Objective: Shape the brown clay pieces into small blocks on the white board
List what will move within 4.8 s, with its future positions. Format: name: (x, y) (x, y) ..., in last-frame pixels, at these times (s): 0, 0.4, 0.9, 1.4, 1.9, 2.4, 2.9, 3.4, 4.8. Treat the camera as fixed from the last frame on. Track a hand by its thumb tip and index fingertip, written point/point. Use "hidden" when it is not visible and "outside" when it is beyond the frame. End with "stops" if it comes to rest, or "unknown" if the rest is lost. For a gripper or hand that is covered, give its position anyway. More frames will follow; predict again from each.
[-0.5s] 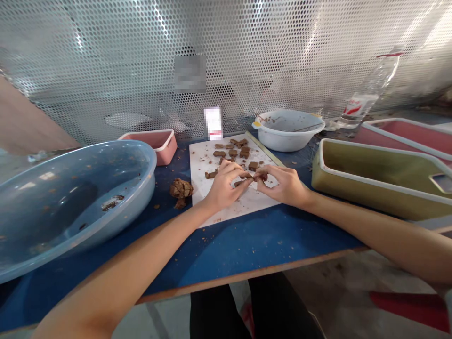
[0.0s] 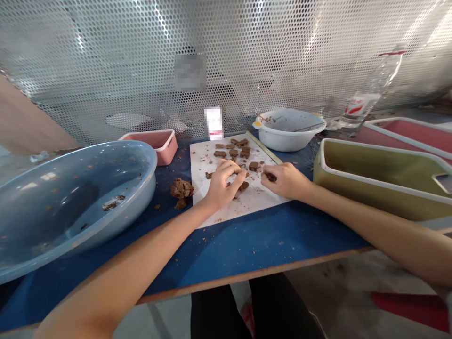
small brown clay piece: (270, 176) (263, 176) (252, 176) (256, 178) (261, 179) (262, 176) (258, 182) (260, 176) (260, 174)
left hand: (247, 171)/(244, 179) (246, 170)/(244, 179) (251, 175)/(248, 182) (238, 168)/(242, 163) (236, 169)/(241, 164) (236, 169)/(242, 164) (236, 170)/(242, 166) (237, 170)/(243, 168) (253, 180)/(253, 175)
right hand: (264, 177)/(270, 181) (269, 169)/(268, 162) (254, 183)/(246, 177) (258, 177)/(266, 187) (256, 176)/(259, 183) (255, 178)/(256, 181) (253, 181)/(256, 186) (255, 179)/(248, 175) (257, 180)/(256, 155)

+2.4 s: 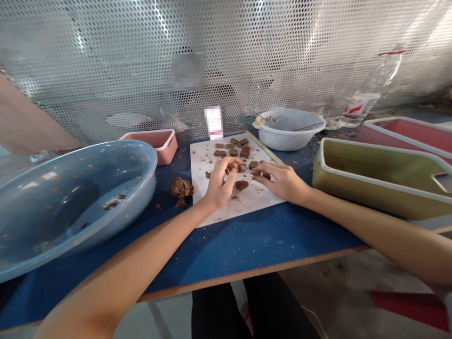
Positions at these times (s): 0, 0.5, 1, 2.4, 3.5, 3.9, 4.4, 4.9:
left hand: (235, 168)/(241, 164) (235, 169)/(241, 165) (237, 169)/(243, 167) (253, 179)/(253, 174) (251, 178)/(252, 176) (254, 180)/(251, 176) (251, 177)/(251, 176) (241, 165)/(237, 174)
right hand: (255, 177)/(256, 180) (253, 180)/(256, 185) (254, 179)/(247, 174) (257, 179)/(255, 155) (256, 181)/(249, 163) (256, 181)/(248, 165) (256, 180)/(248, 164) (258, 177)/(252, 162)

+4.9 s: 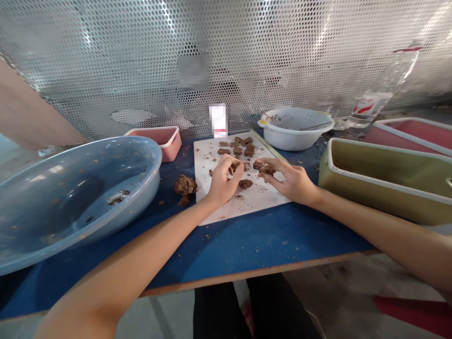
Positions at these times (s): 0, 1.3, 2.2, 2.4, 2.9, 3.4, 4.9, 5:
small brown clay piece: (267, 170) (268, 171) (269, 174) (270, 175) (268, 170) (266, 172) (267, 174) (268, 181)
left hand: (246, 164)/(242, 172) (229, 172)/(234, 164) stops
right hand: (263, 176)/(257, 161) (264, 175)/(261, 175) (262, 177)/(265, 180) (262, 178)/(264, 180) (263, 175)/(257, 168) (263, 176)/(250, 166) (263, 177)/(260, 177) (264, 176)/(263, 181)

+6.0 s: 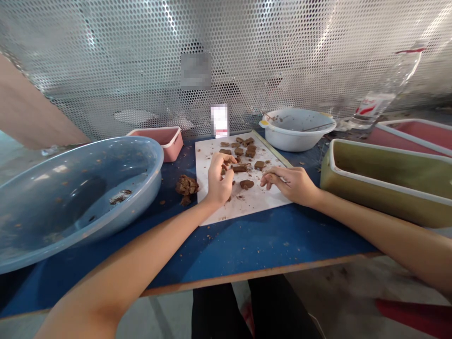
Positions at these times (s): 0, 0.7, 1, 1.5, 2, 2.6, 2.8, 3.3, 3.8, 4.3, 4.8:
left hand: (230, 171)/(236, 165) (231, 171)/(236, 165) (231, 171)/(236, 165) (231, 171)/(236, 165) (231, 171)/(236, 165) (231, 171)/(236, 165) (231, 171)/(236, 165) (230, 172)/(236, 166) (231, 172)/(236, 166) (237, 171)/(242, 166) (241, 174)/(247, 169)
right hand: (264, 177)/(263, 183) (264, 177)/(253, 168) (266, 174)/(265, 181) (262, 180)/(261, 177) (262, 181)/(262, 178) (264, 179)/(262, 178) (265, 176)/(257, 177) (268, 176)/(258, 178) (263, 179)/(256, 179) (259, 186)/(261, 183) (260, 186)/(256, 182)

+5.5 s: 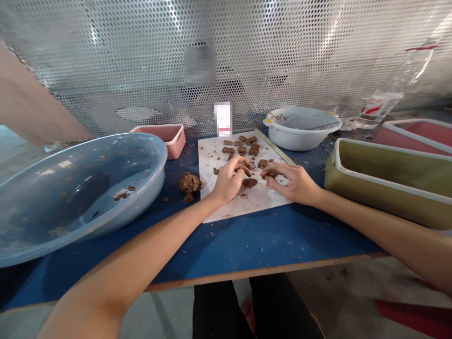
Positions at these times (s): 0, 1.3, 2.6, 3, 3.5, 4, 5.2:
left hand: (244, 171)/(250, 166) (261, 175)/(262, 173) (256, 168)/(254, 174) (249, 161)/(241, 179) (238, 162)/(246, 162) (241, 166)/(247, 163) (246, 170)/(252, 167)
right hand: (267, 179)/(262, 177) (265, 178)/(264, 170) (268, 177)/(261, 171) (268, 175)/(273, 185) (266, 178)/(272, 186) (267, 178)/(270, 186) (260, 188)/(261, 185)

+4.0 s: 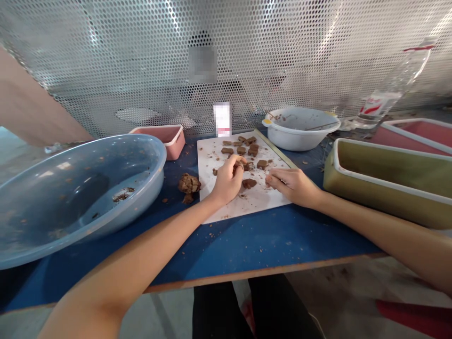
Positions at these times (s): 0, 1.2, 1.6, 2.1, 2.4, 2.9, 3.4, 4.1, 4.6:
small brown clay piece: (271, 182) (266, 182) (265, 182) (264, 181) (264, 180) (264, 180) (263, 180) (265, 180) (255, 183)
left hand: (240, 167)/(246, 164) (245, 171)/(251, 168) stops
right hand: (265, 179)/(269, 187) (259, 189)/(260, 185) (257, 189)/(260, 185) (257, 187)/(259, 184) (256, 187)/(259, 183) (256, 186)/(258, 184) (256, 186)/(258, 183) (256, 189)/(259, 184) (259, 188)/(259, 183)

